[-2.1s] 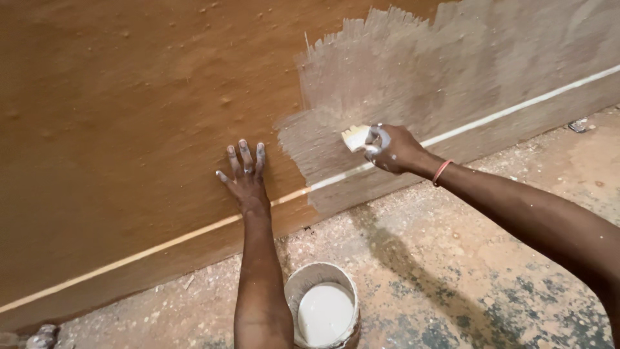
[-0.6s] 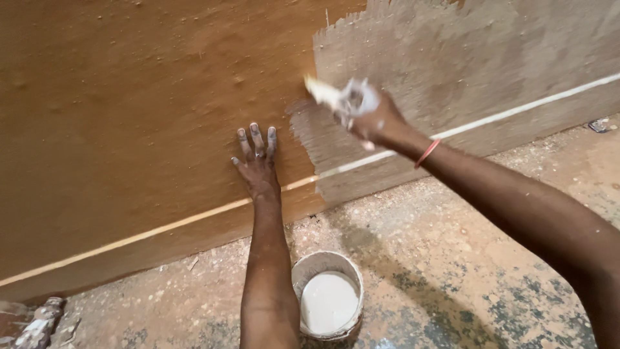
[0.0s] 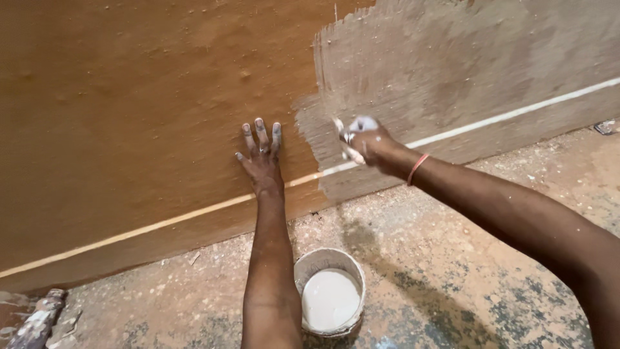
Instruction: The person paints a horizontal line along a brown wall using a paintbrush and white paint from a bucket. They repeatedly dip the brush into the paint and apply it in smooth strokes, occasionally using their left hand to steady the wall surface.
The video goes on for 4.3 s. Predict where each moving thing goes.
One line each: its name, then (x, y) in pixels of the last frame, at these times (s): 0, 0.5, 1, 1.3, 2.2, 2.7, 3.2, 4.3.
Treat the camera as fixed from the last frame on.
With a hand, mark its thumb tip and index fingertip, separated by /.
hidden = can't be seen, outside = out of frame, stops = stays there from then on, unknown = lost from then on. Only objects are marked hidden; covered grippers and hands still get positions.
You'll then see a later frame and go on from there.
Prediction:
paintbrush with pale wooden handle: (345, 139) (337, 108) (323, 91) (333, 125) (328, 124) (325, 144) (306, 98) (328, 124)
right hand: (343, 132)/(346, 136) (337, 114)/(344, 115) (327, 97)/(332, 99) (332, 128)/(338, 129) (333, 133)/(338, 124) (322, 152)/(330, 136) (315, 113)/(307, 113) (330, 127)/(334, 126)

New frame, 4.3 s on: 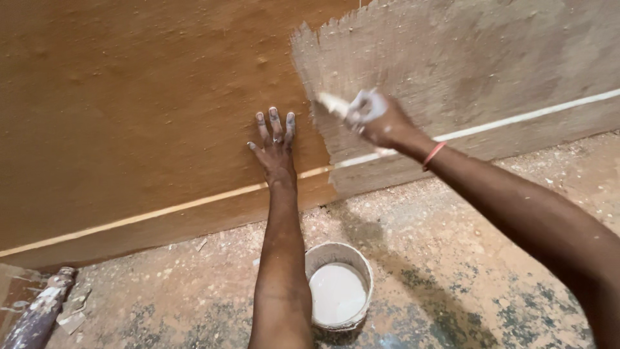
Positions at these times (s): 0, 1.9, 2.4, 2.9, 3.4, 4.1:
paintbrush with pale wooden handle: (349, 114) hidden (320, 263) (369, 260) (376, 251) (389, 212)
left hand: (275, 157)/(290, 113) (262, 186)/(257, 141) (260, 174)/(260, 133) (258, 174)/(257, 131) stops
right hand: (351, 117)/(355, 116) (336, 285)/(328, 280) (351, 265)/(324, 259) (406, 259)/(373, 250) (391, 243)/(384, 246) (403, 227)/(400, 224)

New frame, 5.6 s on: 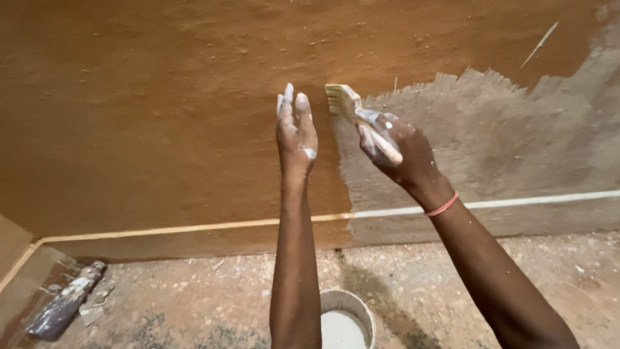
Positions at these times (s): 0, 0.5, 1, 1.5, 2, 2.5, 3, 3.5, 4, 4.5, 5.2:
paintbrush with pale wooden handle: (360, 120) (419, 100) (379, 124) (492, 99) (511, 99) (385, 129) (436, 105) outside (568, 98) (492, 114) outside
left hand: (303, 96)/(289, 86) (303, 95)/(294, 85) (315, 88)/(301, 80) (314, 85)/(298, 80) (343, 83)/(310, 74) (322, 81)/(298, 79) (330, 78)/(312, 75) (338, 80)/(319, 75) (342, 76)/(322, 72) (333, 75)/(318, 70) (329, 79)/(318, 76)
right hand: (364, 134)/(366, 119) (415, 114)/(418, 94) (379, 135)/(373, 122) (491, 108)/(494, 92) (496, 114)/(512, 92) (384, 147)/(383, 125) (437, 119)/(439, 99) outside (576, 97)/(562, 99) (515, 109)/(500, 108) outside

